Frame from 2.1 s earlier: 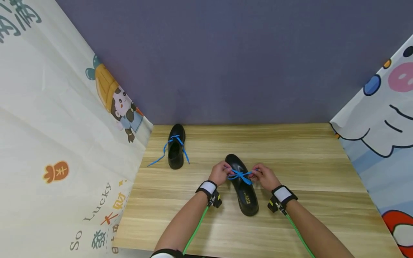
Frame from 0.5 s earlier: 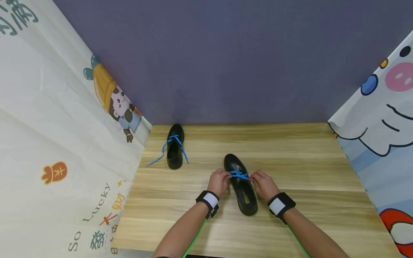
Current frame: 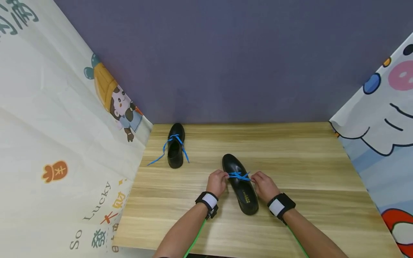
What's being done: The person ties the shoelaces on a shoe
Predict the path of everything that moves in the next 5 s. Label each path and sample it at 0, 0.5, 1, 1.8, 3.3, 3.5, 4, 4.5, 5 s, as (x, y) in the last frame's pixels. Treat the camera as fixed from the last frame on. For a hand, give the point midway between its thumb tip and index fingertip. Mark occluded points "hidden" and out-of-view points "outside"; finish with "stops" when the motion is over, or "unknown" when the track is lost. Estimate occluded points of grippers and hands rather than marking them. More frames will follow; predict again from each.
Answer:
black leather shoe: (241, 184) (240, 184) (240, 184) (240, 184) (238, 181) (237, 181) (244, 171) (259, 159) (275, 152)
blue shoelace: (239, 176) (239, 176) (238, 175) (239, 176) (235, 173) (236, 173) (242, 162) (259, 150) (275, 142)
left hand: (230, 177) (232, 177) (231, 169) (238, 175) (206, 166) (201, 165) (193, 162) (184, 156) (182, 157)
right hand: (255, 181) (253, 181) (254, 175) (247, 179) (234, 203) (233, 200) (239, 186) (254, 169) (271, 160)

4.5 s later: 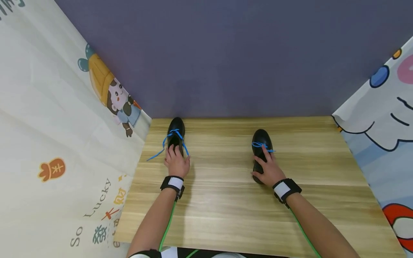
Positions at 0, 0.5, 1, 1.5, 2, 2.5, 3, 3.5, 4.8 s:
black leather shoe: (262, 156) (278, 148) (289, 143) (293, 141) stops
black leather shoe: (176, 140) (175, 140) (176, 141) (177, 141) (179, 144) (184, 148) (187, 149) (187, 148) (202, 159)
blue shoelace: (262, 145) (278, 138) (290, 132) (293, 131) stops
blue shoelace: (174, 133) (174, 133) (174, 133) (174, 133) (178, 137) (182, 140) (185, 142) (185, 142) (200, 152)
left hand: (185, 152) (182, 154) (182, 155) (182, 155) (185, 158) (191, 161) (195, 163) (195, 162) (209, 168)
right hand: (256, 165) (273, 156) (286, 149) (290, 148) (294, 148) (292, 151) (296, 155) (295, 153) (269, 164)

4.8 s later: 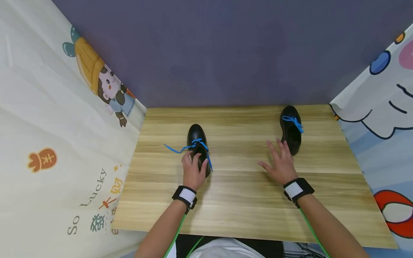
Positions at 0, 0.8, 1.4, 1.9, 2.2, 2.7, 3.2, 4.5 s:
black leather shoe: (199, 150) (198, 150) (206, 155) (221, 165) (226, 167) (225, 168) stops
blue shoelace: (197, 143) (196, 143) (204, 149) (220, 158) (224, 160) (224, 160) (224, 162) (224, 164)
left hand: (206, 159) (211, 160) (217, 170) (234, 181) (237, 182) (225, 167) (222, 173) (214, 168)
right hand: (266, 154) (276, 153) (263, 157) (253, 161) (245, 165) (235, 167) (236, 174) (244, 165)

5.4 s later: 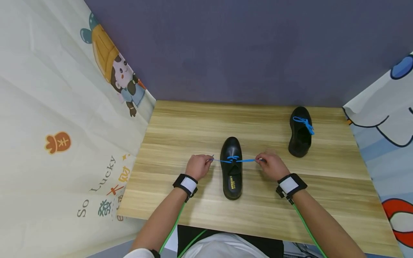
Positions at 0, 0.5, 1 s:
left hand: (214, 161) (214, 156) (213, 152)
right hand: (259, 162) (259, 157) (259, 153)

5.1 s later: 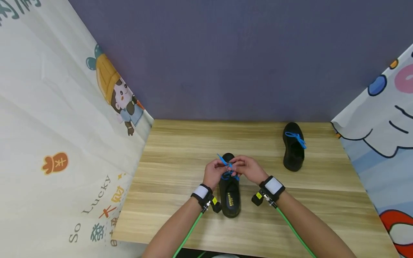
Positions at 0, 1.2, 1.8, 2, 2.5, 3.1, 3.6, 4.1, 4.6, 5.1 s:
left hand: (231, 166) (230, 167) (229, 167) (228, 168) (218, 171) (207, 175) (203, 179) (202, 178) (224, 183) (225, 185)
right hand: (234, 165) (235, 172) (241, 166) (242, 167) (249, 171) (261, 176) (269, 177) (263, 176) (243, 175) (243, 179)

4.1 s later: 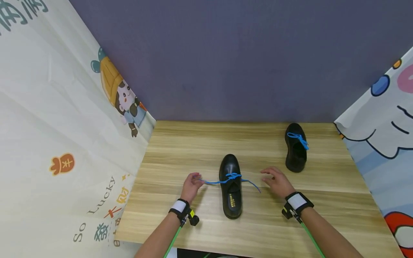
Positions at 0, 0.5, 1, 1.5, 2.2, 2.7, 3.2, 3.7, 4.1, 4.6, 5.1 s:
left hand: (204, 179) (226, 184) (227, 186) (225, 183) (219, 184) (219, 184) (219, 184) (220, 180) (221, 173) (222, 169) (225, 170)
right hand: (265, 176) (245, 176) (245, 180) (245, 179) (255, 184) (254, 185) (252, 187) (251, 184) (249, 178) (242, 172) (240, 168)

